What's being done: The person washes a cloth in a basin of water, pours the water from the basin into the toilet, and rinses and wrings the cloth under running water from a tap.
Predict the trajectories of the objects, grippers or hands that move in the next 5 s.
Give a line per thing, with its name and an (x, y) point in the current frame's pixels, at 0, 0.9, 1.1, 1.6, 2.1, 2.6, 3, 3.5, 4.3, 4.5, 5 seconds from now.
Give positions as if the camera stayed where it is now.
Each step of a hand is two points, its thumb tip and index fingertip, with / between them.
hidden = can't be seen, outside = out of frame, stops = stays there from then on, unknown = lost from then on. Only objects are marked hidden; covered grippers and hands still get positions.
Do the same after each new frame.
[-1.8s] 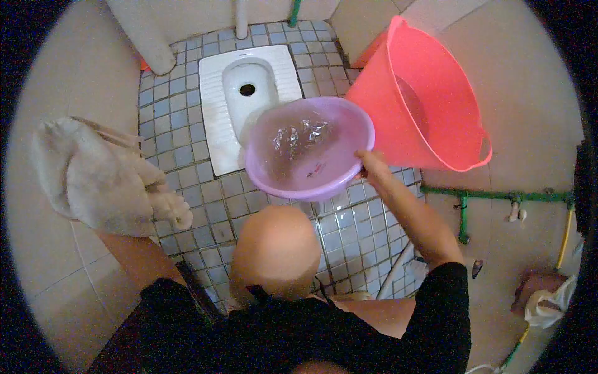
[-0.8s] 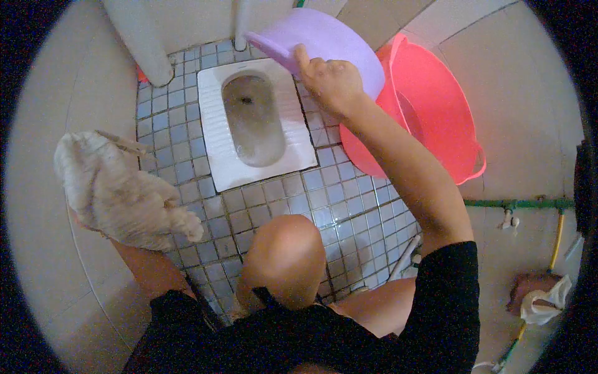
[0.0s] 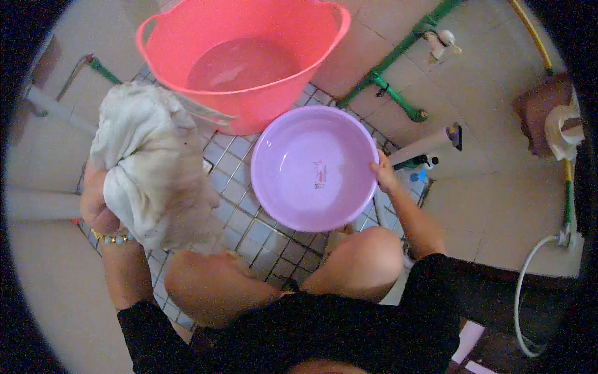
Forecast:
purple plastic basin: (315, 168) (337, 154) stops
off-white cloth: (154, 166) (345, 107) (344, 104) (348, 107) (388, 119) (433, 114) (410, 109) (392, 92) (371, 93) (358, 83) (387, 103)
left hand: (104, 180)/(113, 130) (332, 95)/(335, 65) (334, 96)/(334, 66) (341, 110)/(345, 85) (382, 119)/(391, 109) (404, 83)/(405, 87) (407, 87)/(411, 91) (381, 94)/(384, 81) (395, 59)/(391, 60) (392, 51)/(387, 55) (361, 75)/(363, 71)
right hand: (369, 163)/(367, 150) (460, 42)/(450, 35) (406, 66)/(399, 69) (352, 108)/(354, 112) (359, 92)/(352, 88) (440, 108)/(433, 97) (443, 91)/(435, 84) (425, 67)/(417, 65) (380, 108)/(378, 102) (383, 115)/(382, 108) (413, 96)/(412, 84)

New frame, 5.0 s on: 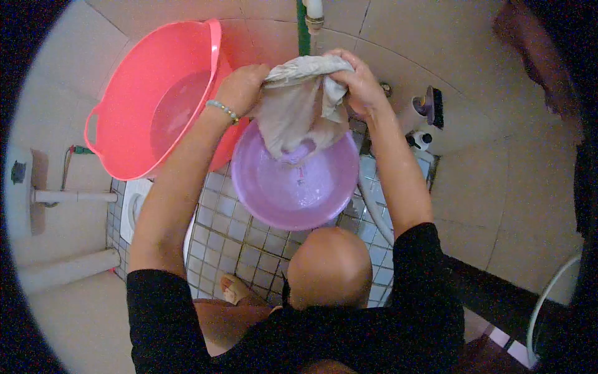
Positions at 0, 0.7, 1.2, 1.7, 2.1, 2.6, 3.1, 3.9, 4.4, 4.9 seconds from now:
off-white cloth: (301, 101) (312, 96) (308, 90) (293, 102) (305, 111) (293, 94) (303, 116) (276, 105) (291, 91) (306, 88)
left hand: (259, 81)/(261, 75) (292, 83)/(291, 79) (294, 95)/(291, 91) (287, 86)/(301, 84) (309, 97)/(313, 94) (277, 105)/(287, 105) (288, 92)/(297, 97) (286, 87)/(298, 92) (271, 74)/(276, 67) (281, 75)/(279, 70)
right hand: (327, 77)/(320, 61) (334, 64)/(328, 44) (318, 49)/(319, 48) (286, 92)/(294, 83) (312, 81)/(313, 74) (299, 75)/(296, 68) (289, 103)/(300, 95) (269, 103)/(267, 90) (324, 76)/(319, 72) (302, 70)/(301, 65)

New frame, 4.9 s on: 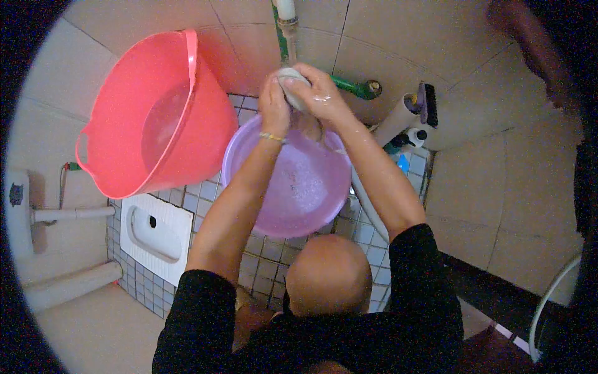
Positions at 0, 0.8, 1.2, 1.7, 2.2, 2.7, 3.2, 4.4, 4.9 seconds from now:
off-white cloth: (297, 95) (298, 98) (276, 99) (305, 82) (294, 83) (288, 108) (292, 115) (297, 112) (292, 85)
left hand: (271, 82)/(268, 77) (270, 93)/(285, 84) (283, 98)/(292, 95) (294, 83)/(287, 57) (271, 101)/(276, 98) (284, 85)/(296, 81) (280, 88)/(283, 86) (281, 83)/(298, 82) (286, 66)/(282, 58)
right hand: (292, 77)/(291, 72) (297, 74)/(294, 67) (274, 97)/(281, 93) (282, 101)/(284, 82) (286, 88)/(279, 75) (270, 112)/(278, 100) (322, 95)/(332, 96) (293, 81)/(297, 89) outside

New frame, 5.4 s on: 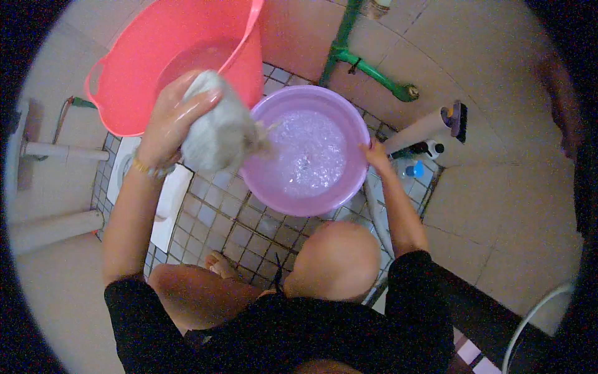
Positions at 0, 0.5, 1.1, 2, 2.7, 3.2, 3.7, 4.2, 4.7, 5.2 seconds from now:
purple plastic basin: (305, 151) (270, 189) (161, 202) (172, 204) (322, 141) stops
off-white cloth: (220, 126) (137, 199) (101, 263) (115, 255) (313, 111) (343, 104) (350, 96) (347, 95) (346, 99) (336, 86)
left hand: (220, 90)/(220, 84) (112, 175)/(119, 173) (84, 254)/(87, 251) (103, 244)/(104, 237) (313, 73)/(315, 80) (341, 68)/(345, 72) (346, 64)/(351, 67) (327, 79)/(327, 75) (315, 71)/(319, 72) (306, 32)/(315, 38)
right hand: (361, 143)/(369, 132) (326, 190)/(323, 177) (157, 182)/(153, 179) (186, 200)/(180, 195) (379, 132)/(390, 125) (429, 8)/outside outside (379, 77)/(370, 72) (371, 83)/(360, 77) (382, 79)/(376, 75)

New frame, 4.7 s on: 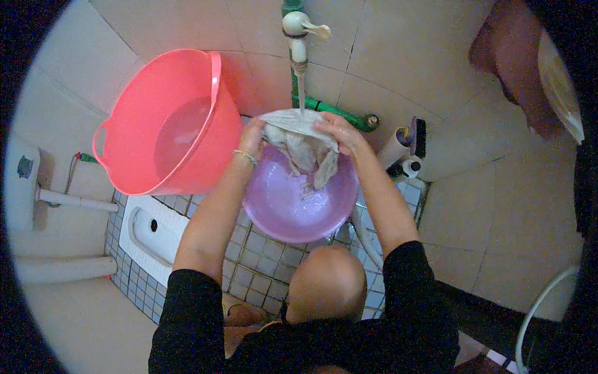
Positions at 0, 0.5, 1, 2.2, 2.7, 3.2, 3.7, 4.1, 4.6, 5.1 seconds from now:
off-white cloth: (301, 142) (288, 132) (286, 137) (295, 198) (294, 185) (289, 179) (286, 188) (282, 171) (281, 189) (292, 174)
left hand: (271, 122)/(277, 120) (250, 90)/(259, 94) (251, 102)/(260, 104) (290, 180)/(299, 177) (267, 191)/(266, 184) (281, 190)/(281, 192) (284, 179)/(292, 178) (262, 186)/(264, 174) (275, 179)/(283, 179) (275, 182)/(273, 180)
right hand: (316, 122)/(308, 119) (334, 114)/(329, 111) (314, 133)/(308, 123) (282, 180)/(285, 179) (312, 174)/(313, 166) (304, 176)/(305, 167) (280, 182)/(284, 176) (312, 167)/(313, 155) (282, 192)/(281, 185) (314, 172)/(317, 166)

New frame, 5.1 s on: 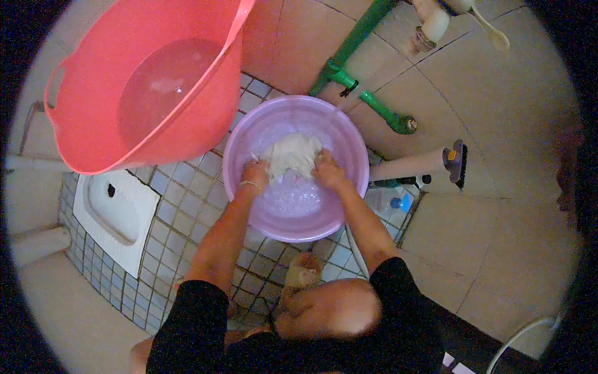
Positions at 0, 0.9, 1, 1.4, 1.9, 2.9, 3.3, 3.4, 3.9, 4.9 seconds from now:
off-white cloth: (291, 156) (297, 167) (295, 161) (294, 167) (283, 179) (294, 170) (287, 164) (285, 161) (279, 175) (306, 144)
left hand: (268, 162)/(264, 158) (258, 147)/(259, 135) (267, 146)/(267, 131) (270, 171)/(266, 155) (271, 157)/(286, 160) (268, 162)/(266, 155) (273, 180)/(269, 170) (277, 178)/(272, 170) (276, 169)/(287, 167) (218, 119)/(231, 125)
right hand: (317, 159)/(321, 152) (342, 155)/(342, 145) (338, 145)/(341, 131) (312, 167)/(314, 149) (268, 198)/(268, 182) (319, 155)/(323, 144) (309, 167)/(314, 150) (308, 171)/(309, 155) (265, 196)/(263, 187) (382, 150)/(374, 146)

